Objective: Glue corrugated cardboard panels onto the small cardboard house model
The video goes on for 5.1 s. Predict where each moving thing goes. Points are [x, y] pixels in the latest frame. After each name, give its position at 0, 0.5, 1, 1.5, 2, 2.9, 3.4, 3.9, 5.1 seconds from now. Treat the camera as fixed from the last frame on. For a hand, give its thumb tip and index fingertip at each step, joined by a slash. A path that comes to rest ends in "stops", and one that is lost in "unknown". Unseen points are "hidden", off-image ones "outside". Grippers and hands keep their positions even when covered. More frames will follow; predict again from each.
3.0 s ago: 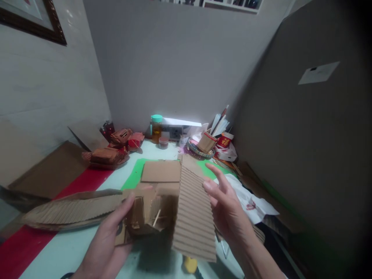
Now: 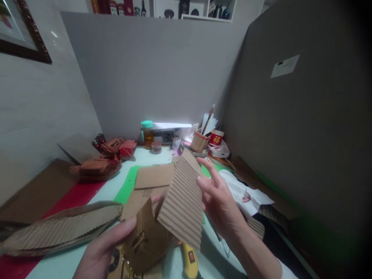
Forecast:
corrugated cardboard panel: [184, 200] [178, 210] [178, 210] [182, 209] [209, 181] [177, 184] [173, 189] [156, 217] [141, 244]
small cardboard house model: hidden hidden [135, 241] [139, 241] [121, 188] [143, 194] [135, 195] stops
right hand: [198, 176]/[197, 160] [192, 181]/[194, 162] [191, 184]/[191, 163] [192, 183]/[191, 163] [217, 176]/[216, 173] [196, 176]/[192, 173] [195, 181]/[189, 178] [187, 190]/[186, 202] [176, 204]/[173, 210]

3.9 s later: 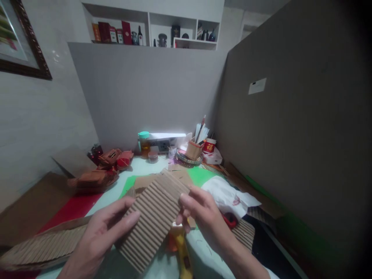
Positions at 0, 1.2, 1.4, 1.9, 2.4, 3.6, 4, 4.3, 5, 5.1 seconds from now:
corrugated cardboard panel: [152, 220] [139, 245] [141, 244] [142, 246] [143, 246] [147, 249] [152, 253] [154, 255] [148, 259] [147, 260]
left hand: [144, 210]/[148, 205] [145, 219]/[150, 215] [150, 222]/[155, 220] [153, 228]/[156, 222] [158, 228]/[158, 227] [158, 239]/[165, 228] [154, 250]/[155, 262] [157, 247]/[155, 261] [162, 245]/[143, 268] [164, 246]/[144, 268]
right hand: [179, 194]/[179, 206] [170, 207]/[168, 213] [179, 219]/[164, 212] [164, 231]/[156, 233] [171, 233]/[160, 232] [162, 233]/[157, 236] [168, 235]/[167, 247] [167, 224]/[167, 238] [165, 243]/[163, 255] [164, 247]/[163, 259]

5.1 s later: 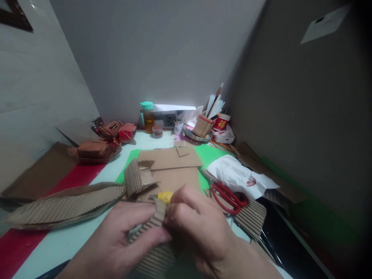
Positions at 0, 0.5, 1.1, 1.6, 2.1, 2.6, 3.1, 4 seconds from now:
corrugated cardboard panel: [153, 239] [160, 243] [170, 229] [177, 227] [172, 232] [169, 237] [166, 238] [157, 221]
left hand: [172, 226]/[150, 244] [170, 245]/[159, 254] [168, 250]/[176, 258] [172, 247]/[191, 237] [170, 241]/[175, 259] [162, 232]/[175, 217] [165, 222]/[167, 201] [161, 222]/[160, 203]
right hand: [173, 227]/[172, 240] [175, 211]/[182, 233] [177, 201]/[178, 220] [190, 186]/[194, 203] [185, 192]/[184, 205] [236, 165]/[230, 169] [260, 254]/[242, 245] [192, 215]/[181, 230]

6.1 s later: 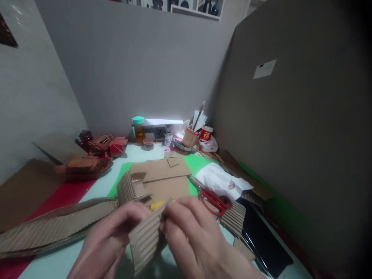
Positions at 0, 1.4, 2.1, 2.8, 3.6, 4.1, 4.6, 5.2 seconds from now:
corrugated cardboard panel: [148, 239] [164, 241] [160, 246] [159, 248] [170, 257] [165, 239] [154, 232] [158, 230]
left hand: [139, 232]/[145, 236] [147, 220]/[144, 231] [150, 204]/[150, 220] [164, 224]/[161, 237] [162, 236]/[166, 239] [149, 200]/[169, 198] [159, 221]/[159, 212] [150, 202]/[158, 205]
right hand: [170, 230]/[163, 230] [243, 191]/[245, 195] [171, 222]/[170, 199] [174, 216]/[160, 216] [184, 204]/[179, 204] [180, 204]/[190, 208] [174, 220]/[160, 218] [182, 220]/[159, 215]

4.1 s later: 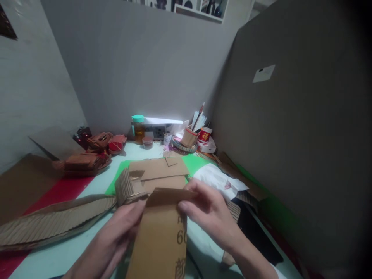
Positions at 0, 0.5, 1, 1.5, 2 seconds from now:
corrugated cardboard panel: [161, 235] [151, 228] [155, 226] [156, 222] [158, 213]
left hand: [147, 197]/[166, 195] [155, 218]/[156, 209] [148, 199]/[155, 202] [158, 201]/[159, 191] [163, 208]/[158, 199]
right hand: [176, 201]/[186, 205] [170, 217]/[157, 214] [178, 217]/[156, 211] [171, 207]/[167, 208] [175, 199]/[176, 214]

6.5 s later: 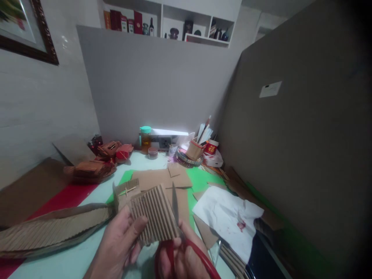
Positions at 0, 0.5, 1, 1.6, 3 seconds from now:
red-handled scissors: hidden hidden [186, 245] [195, 228] [226, 188]
left hand: [150, 208]/[149, 206] [152, 208]/[150, 210] [155, 214]/[155, 209] [149, 209]/[145, 202] unknown

